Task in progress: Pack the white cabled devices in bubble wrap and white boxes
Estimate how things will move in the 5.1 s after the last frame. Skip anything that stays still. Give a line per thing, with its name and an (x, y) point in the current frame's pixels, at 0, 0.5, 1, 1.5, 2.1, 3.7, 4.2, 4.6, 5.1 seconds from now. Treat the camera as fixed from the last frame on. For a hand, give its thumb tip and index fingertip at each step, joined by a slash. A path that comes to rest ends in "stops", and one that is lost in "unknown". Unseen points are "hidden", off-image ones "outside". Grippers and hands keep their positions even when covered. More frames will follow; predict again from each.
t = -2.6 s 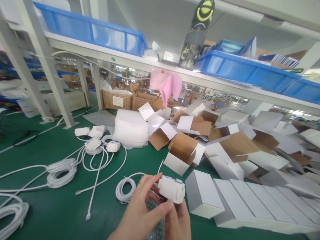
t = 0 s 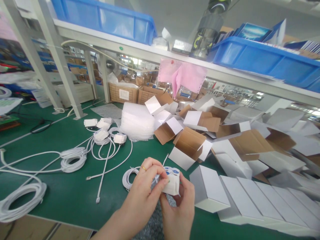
white and blue cabled device: (170, 181) (171, 181) (171, 182) (149, 184) (206, 113) (236, 206) (268, 154) (244, 155) (222, 157)
bubble wrap bag: (154, 223) (154, 223) (154, 223) (154, 223) (167, 210) (135, 179) (145, 190) (145, 190) (141, 185)
white cardboard box: (189, 149) (189, 149) (189, 149) (189, 149) (189, 149) (173, 177) (180, 164) (187, 142) (185, 145)
left hand: (163, 176)/(165, 182) (164, 176)/(166, 183) (166, 178)/(163, 176) (155, 167)/(158, 169) (155, 238)/(164, 223) (135, 192)/(138, 197) (167, 163)/(175, 162) (178, 136)/(179, 130) (128, 215)/(125, 219)
right hand: (163, 184)/(177, 174) (162, 185)/(176, 175) (161, 186)/(176, 175) (160, 189)/(156, 169) (204, 115)/(214, 118) (234, 202)/(211, 186) (303, 159)/(258, 145) unknown

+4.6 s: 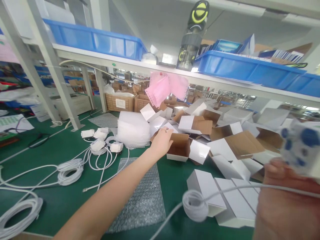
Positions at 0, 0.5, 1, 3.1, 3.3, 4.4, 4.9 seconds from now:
white and blue cabled device: (221, 158) (204, 160) (151, 195) (140, 188) (141, 188) (153, 195) (168, 193)
bubble wrap bag: (141, 197) (137, 193) (131, 173) (156, 199) (157, 198) (155, 197) (169, 194)
left hand: (171, 141)/(172, 136) (124, 225)/(122, 230) (140, 187)/(138, 199) (136, 221)/(145, 209) (137, 231)/(146, 210) (156, 194)/(155, 180) (176, 152)/(170, 137)

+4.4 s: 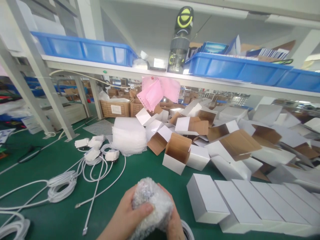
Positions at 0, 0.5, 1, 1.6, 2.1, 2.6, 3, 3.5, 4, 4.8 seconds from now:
white and blue cabled device: (150, 205) (166, 202) (182, 199) (148, 209) (153, 212) (140, 203) (143, 201) (149, 200) (147, 204) (145, 204)
bubble wrap bag: (151, 208) (167, 203) (182, 199) (148, 209) (153, 212) (140, 203) (141, 202) (147, 200) (146, 202) (148, 202)
white cardboard box: (177, 153) (176, 153) (158, 187) (156, 203) (154, 199) (146, 198) (149, 197) (153, 194) (153, 196) (157, 196)
left hand: (153, 205)/(153, 189) (174, 156)/(167, 141) (154, 212)/(151, 180) (150, 224)/(147, 189) (140, 228)/(144, 201) (138, 225)/(152, 214) (144, 225)/(155, 215) (150, 217)/(158, 216) (148, 220)/(158, 215) (157, 228)/(166, 213)

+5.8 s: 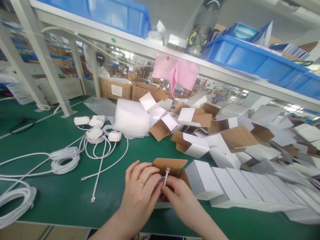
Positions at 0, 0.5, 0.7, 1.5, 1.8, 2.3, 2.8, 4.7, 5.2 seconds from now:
white cardboard box: (168, 181) (168, 182) (168, 180) (165, 182) (162, 190) (162, 190) (161, 194) (189, 173) (189, 173)
white and blue cabled device: (115, 136) (115, 136) (115, 136) (115, 136) (115, 136) (115, 136) (115, 136) (150, 157) (173, 202)
left hand: (160, 180)/(164, 179) (162, 187)/(164, 185) (168, 189)/(165, 188) (153, 200)/(160, 186) (160, 206)/(170, 202) (154, 197)/(163, 184) (147, 193)/(161, 187) (148, 167)/(147, 154) (168, 230)/(169, 178)
right hand: (161, 185)/(153, 191) (173, 185)/(166, 186) (175, 183)/(169, 188) (161, 179)/(160, 171) (170, 209)/(163, 185) (165, 208)/(159, 188) (161, 209)/(159, 189) (164, 167)/(171, 153) (168, 223)/(169, 187)

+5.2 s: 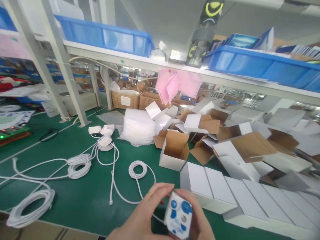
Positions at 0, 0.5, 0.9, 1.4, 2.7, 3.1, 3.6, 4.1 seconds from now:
white and blue cabled device: (178, 215) (174, 220) (175, 225) (162, 208) (167, 198) (173, 203) (182, 204) (168, 203)
left hand: outside/(173, 188) outside/(173, 199) outside/(182, 203) (169, 219)/(163, 190) (166, 209)/(166, 182) (171, 220)/(168, 182) (168, 215)/(174, 196) (152, 196)/(162, 189)
right hand: (172, 237)/(174, 197) (171, 233)/(167, 205) (184, 199)/(160, 205) (173, 215)/(162, 206) (171, 213)/(167, 214) (184, 207)/(172, 197) (188, 205)/(176, 197) (161, 211)/(176, 196)

